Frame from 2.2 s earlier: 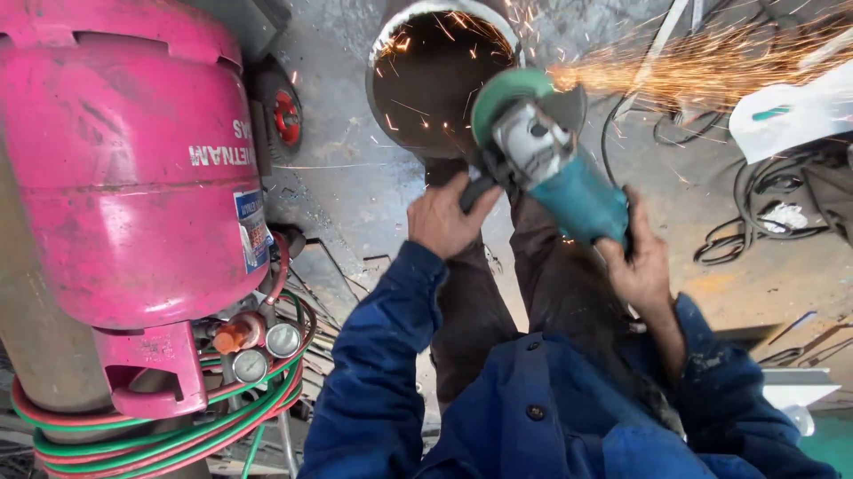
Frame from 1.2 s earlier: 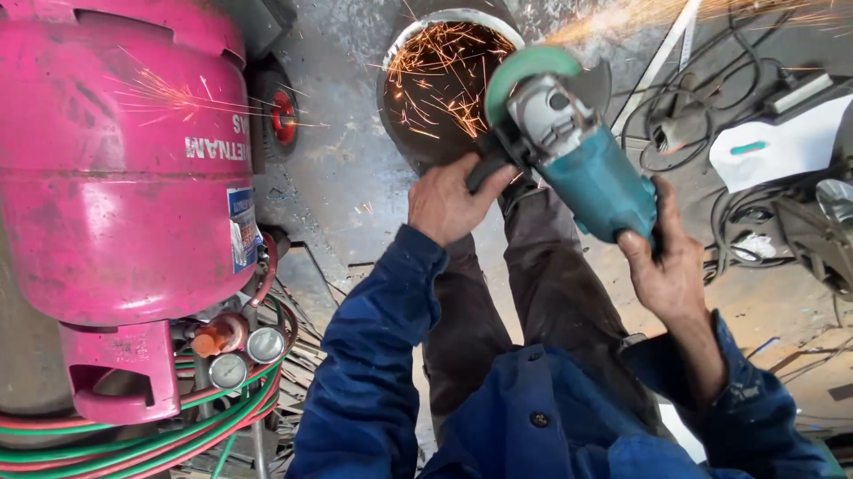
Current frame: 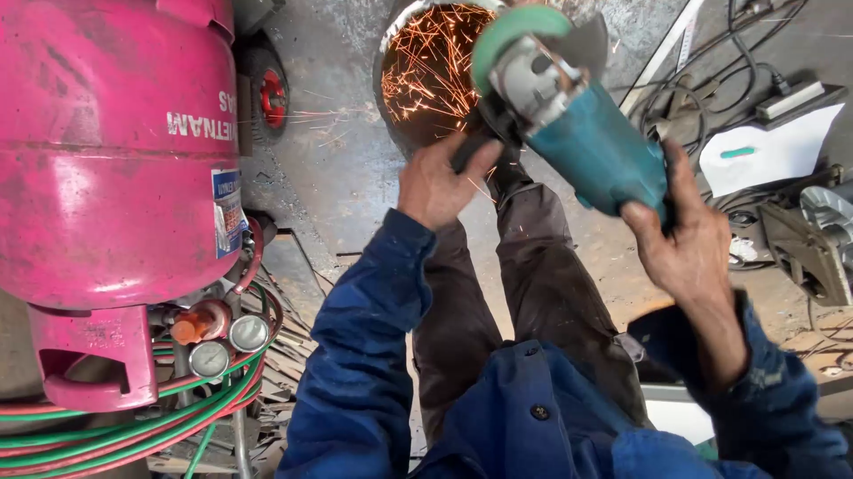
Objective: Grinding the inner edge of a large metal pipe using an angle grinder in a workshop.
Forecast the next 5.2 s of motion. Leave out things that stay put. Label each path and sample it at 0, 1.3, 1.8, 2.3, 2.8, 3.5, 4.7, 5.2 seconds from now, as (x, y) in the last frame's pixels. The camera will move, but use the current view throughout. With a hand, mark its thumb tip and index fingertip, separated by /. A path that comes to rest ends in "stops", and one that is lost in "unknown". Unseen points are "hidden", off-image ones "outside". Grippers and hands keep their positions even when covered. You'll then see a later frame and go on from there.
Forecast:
teal angle grinder with green disc: (565, 114) (556, 88) (558, 100) (578, 121) (551, 104) (547, 104) (557, 117) (553, 120)
left hand: (498, 148)/(477, 156) (494, 132)/(471, 138) (493, 141)/(467, 152) (508, 144)/(480, 151) (480, 133)/(457, 137) (476, 135)/(452, 140) (484, 140)/(455, 144) (487, 141)/(456, 146)
right hand: (625, 204)/(673, 140) (624, 184)/(677, 121) (616, 196)/(670, 134) (624, 209)/(673, 155) (605, 188)/(655, 128) (599, 191)/(644, 135) (597, 201)/(641, 148) (602, 202)/(644, 152)

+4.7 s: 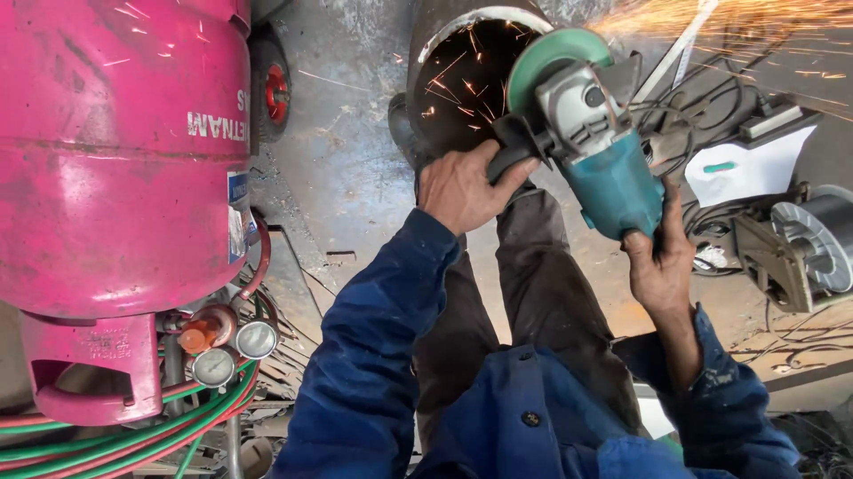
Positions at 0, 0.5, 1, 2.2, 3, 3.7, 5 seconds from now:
teal angle grinder with green disc: (594, 144) (590, 146) (592, 133) (608, 141) (571, 124) (567, 110) (594, 134)
left hand: (529, 164)/(492, 164) (531, 165)/(494, 166) (538, 164)/(501, 158) (545, 160)/(509, 152) (502, 154)/(477, 154) (505, 148)/(479, 153) (530, 160)/(499, 158)
right hand: (626, 225)/(668, 176) (630, 226)/(670, 180) (631, 223)/(670, 175) (645, 226)/(687, 172) (617, 209)/(663, 153) (617, 204)/(665, 152) (633, 220)/(676, 170)

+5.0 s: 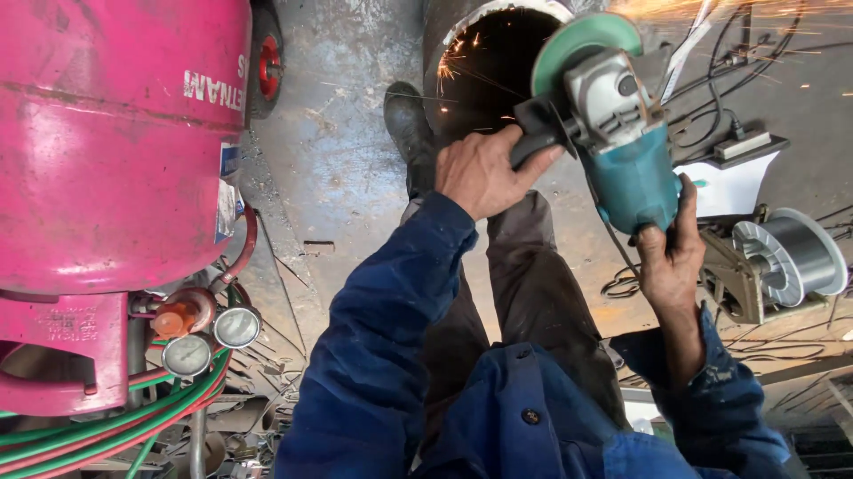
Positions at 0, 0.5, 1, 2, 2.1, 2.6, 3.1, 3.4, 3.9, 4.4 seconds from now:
teal angle grinder with green disc: (616, 133) (623, 137) (613, 118) (628, 102) (583, 103) (519, 121) (515, 118) (487, 105) (509, 105) (540, 101)
left hand: (554, 152)/(516, 149) (556, 153)/(516, 151) (548, 146)/(514, 141) (556, 133)/(518, 131) (519, 137)/(484, 133) (454, 144)/(418, 143) (453, 134)/(416, 127) (441, 121)/(406, 100) (462, 107)/(419, 82) (488, 93)/(439, 62)
right hand: (643, 221)/(685, 176) (646, 223)/(686, 178) (641, 214)/(682, 168) (656, 202)/(701, 154) (620, 205)/(668, 154) (547, 220)/(588, 166) (535, 216)/(574, 168) (518, 210)/(559, 166) (517, 212)/(553, 171) (527, 213)/(559, 174)

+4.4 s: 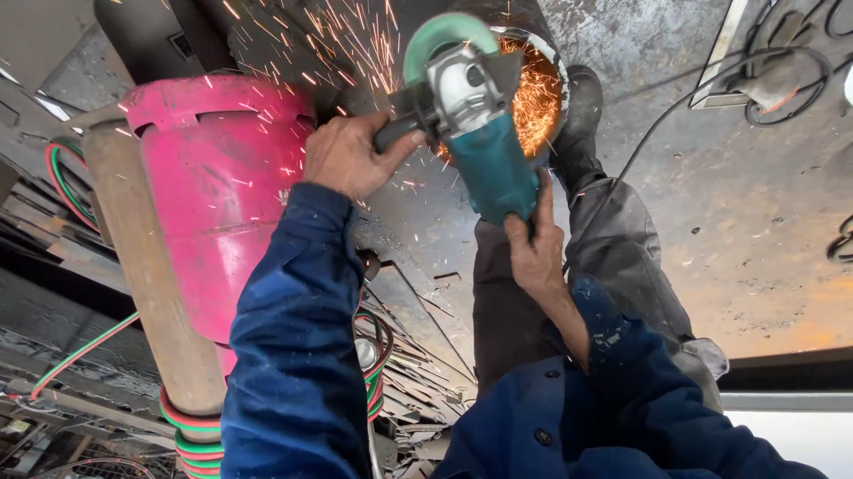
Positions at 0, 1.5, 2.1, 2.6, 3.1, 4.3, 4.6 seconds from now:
teal angle grinder with green disc: (475, 121) (564, 159) (579, 185) (574, 140) (555, 112) (552, 114) (573, 114)
left hand: (416, 140)/(387, 131) (508, 180)/(480, 173) (526, 202)/(499, 201) (525, 179)/(499, 174) (511, 162)/(485, 159) (504, 165)/(485, 163) (513, 155)/(492, 157)
right hand: (503, 214)/(537, 167) (607, 239)/(646, 190) (637, 249)/(667, 198) (643, 216)/(676, 158) (637, 187)/(668, 121) (642, 178)/(672, 104) (643, 180)/(677, 116)

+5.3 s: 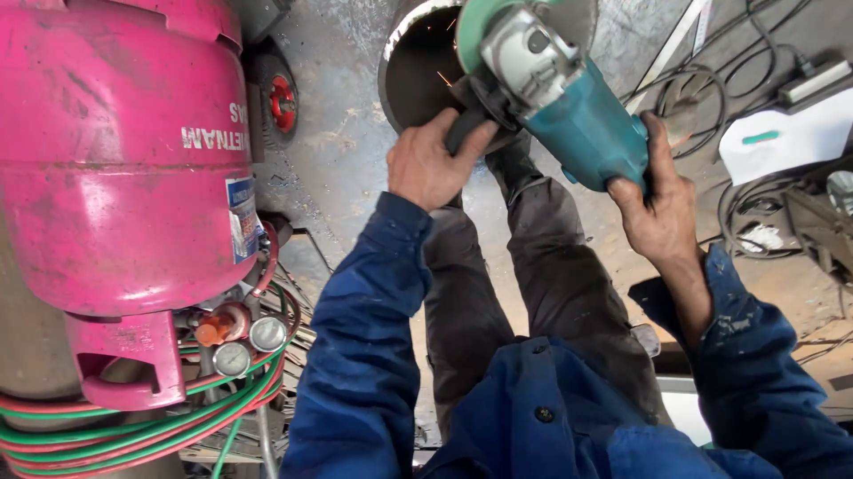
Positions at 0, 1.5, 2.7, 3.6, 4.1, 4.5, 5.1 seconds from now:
teal angle grinder with green disc: (553, 93) (560, 166) (557, 124) (558, 202) (549, 218) (548, 218) (542, 214)
left hand: (500, 138)/(467, 143) (509, 182)/(477, 167) (501, 153)/(474, 148) (511, 223)/(483, 208) (501, 243)/(477, 229) (501, 243)/(481, 226) (495, 234)/(473, 221)
right hand: (612, 188)/(652, 127) (610, 237)/(648, 187) (607, 212)/(649, 155) (605, 269)/(636, 219) (596, 285)/(622, 237) (595, 282)/(623, 232) (594, 271)/(623, 219)

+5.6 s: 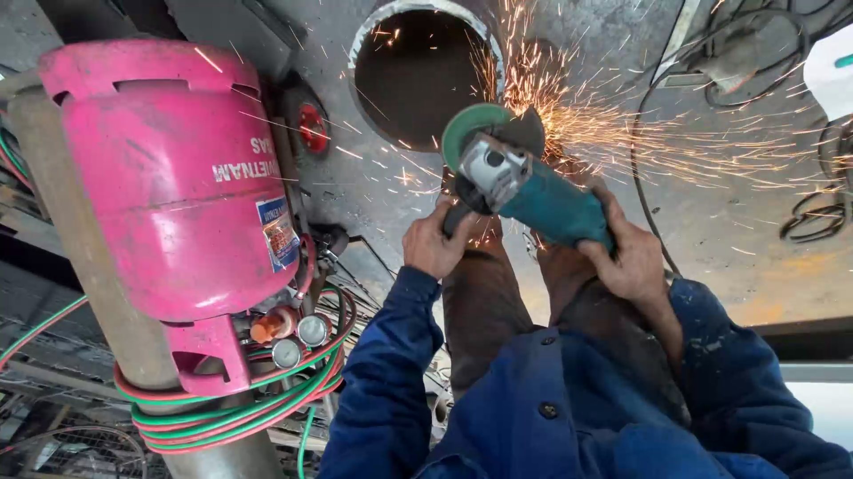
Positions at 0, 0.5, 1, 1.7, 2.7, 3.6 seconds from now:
teal angle grinder with green disc: (520, 185) (526, 169) (522, 181) (533, 182) (529, 103) (531, 120)
left hand: (475, 214)/(457, 199) (477, 202)/(460, 194) (476, 211)/(460, 198) (485, 213)/(470, 201) (476, 148)/(456, 154) (473, 159)/(454, 156)
right hand: (581, 241)/(604, 180) (583, 234)/(610, 175) (582, 239)/(608, 179) (592, 240)/(616, 180) (603, 181)/(634, 113) (592, 187)/(625, 125)

